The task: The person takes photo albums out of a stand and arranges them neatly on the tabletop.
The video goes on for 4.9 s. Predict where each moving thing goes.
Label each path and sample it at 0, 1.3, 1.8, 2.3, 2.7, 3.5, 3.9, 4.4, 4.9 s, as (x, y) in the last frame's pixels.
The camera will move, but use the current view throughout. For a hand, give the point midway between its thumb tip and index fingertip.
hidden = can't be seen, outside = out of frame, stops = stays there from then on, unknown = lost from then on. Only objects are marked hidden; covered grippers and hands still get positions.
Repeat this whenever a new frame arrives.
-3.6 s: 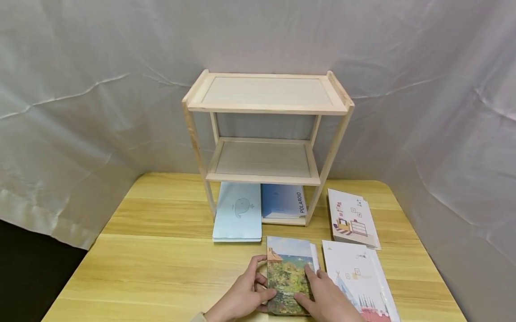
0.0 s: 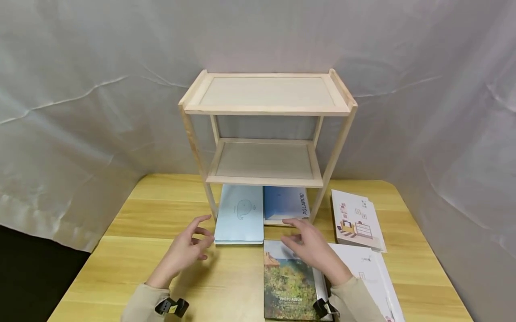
left hand: (215, 226) (240, 216) (257, 209) (267, 201) (275, 198) (273, 200) (274, 201) (278, 203) (279, 201)
right hand: (283, 229) (281, 214) (282, 205) (283, 197) (286, 193) (291, 200) (293, 196) stops

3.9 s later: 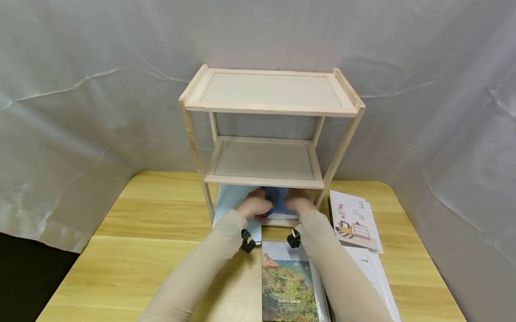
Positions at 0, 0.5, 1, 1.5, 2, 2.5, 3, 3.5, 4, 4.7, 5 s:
blue Polaroid photo album: (277, 200) (277, 200) (280, 201) (279, 200) (276, 199) (274, 200) (267, 200) (263, 202) (261, 206) (259, 211) (257, 213)
left hand: (272, 201) (277, 203) (277, 201) (275, 197) (270, 187) (264, 188) (254, 190) (249, 192) (245, 198) (242, 207) (241, 211)
right hand: (291, 196) (292, 197) (292, 196) (291, 192) (289, 187) (290, 186) (286, 193) (285, 194) (283, 196) (281, 203) (280, 207)

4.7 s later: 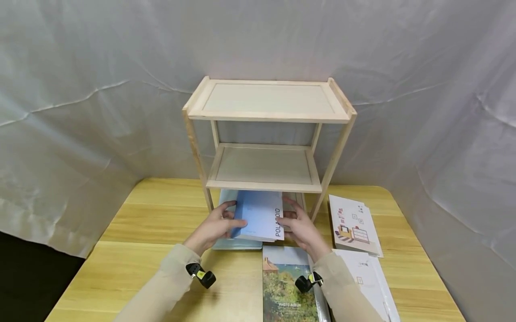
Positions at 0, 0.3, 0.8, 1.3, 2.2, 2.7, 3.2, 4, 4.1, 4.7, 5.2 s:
blue Polaroid photo album: (260, 215) (258, 217) (255, 223) (250, 234) (236, 257) (226, 270) (217, 282) stops
left hand: (243, 211) (241, 215) (238, 221) (232, 232) (218, 256) (207, 269) (198, 280) (200, 279) stops
right hand: (281, 208) (280, 211) (276, 217) (272, 225) (258, 248) (249, 259) (240, 270) (240, 272) (240, 273) stops

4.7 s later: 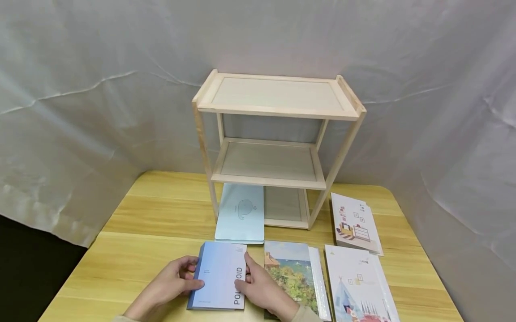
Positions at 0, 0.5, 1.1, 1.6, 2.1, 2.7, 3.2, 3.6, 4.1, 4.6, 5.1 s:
blue Polaroid photo album: (219, 276) (223, 274) (234, 275) stops
left hand: (203, 271) (204, 269) (204, 252) (210, 231) (215, 223) (219, 220) (220, 219) (220, 219) (221, 221) (223, 220) (223, 217)
right hand: (241, 265) (238, 267) (243, 261) (254, 241) (264, 222) (262, 207) (265, 203) stops

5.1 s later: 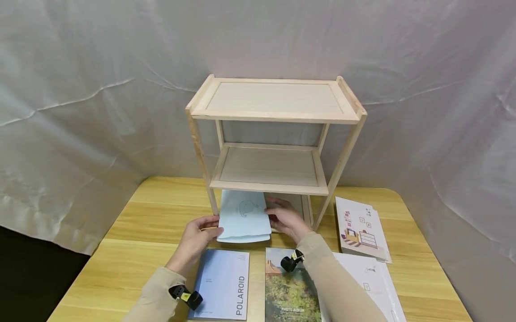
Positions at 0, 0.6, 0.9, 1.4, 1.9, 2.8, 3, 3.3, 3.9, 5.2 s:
pale blue whale photo album: (244, 214) (246, 217) (247, 222) (251, 225) (250, 229) (235, 247) (231, 252) (226, 259) (220, 270) (182, 275)
left hand: (224, 224) (226, 227) (227, 230) (230, 232) (230, 228) (215, 242) (209, 247) (203, 253) (197, 264) (160, 272)
right hand: (267, 206) (269, 209) (270, 212) (275, 214) (276, 219) (266, 238) (261, 243) (257, 250) (253, 261) (215, 264)

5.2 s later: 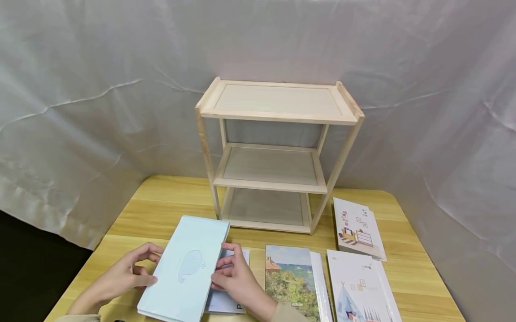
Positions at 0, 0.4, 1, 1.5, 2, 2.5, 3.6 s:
pale blue whale photo album: (186, 267) (172, 264) (165, 247) (167, 233) (171, 225) (174, 222) (176, 219)
left hand: (164, 266) (151, 261) (143, 247) (146, 233) (151, 225) (154, 223) (157, 221)
right hand: (217, 259) (202, 254) (191, 239) (189, 227) (189, 219) stops

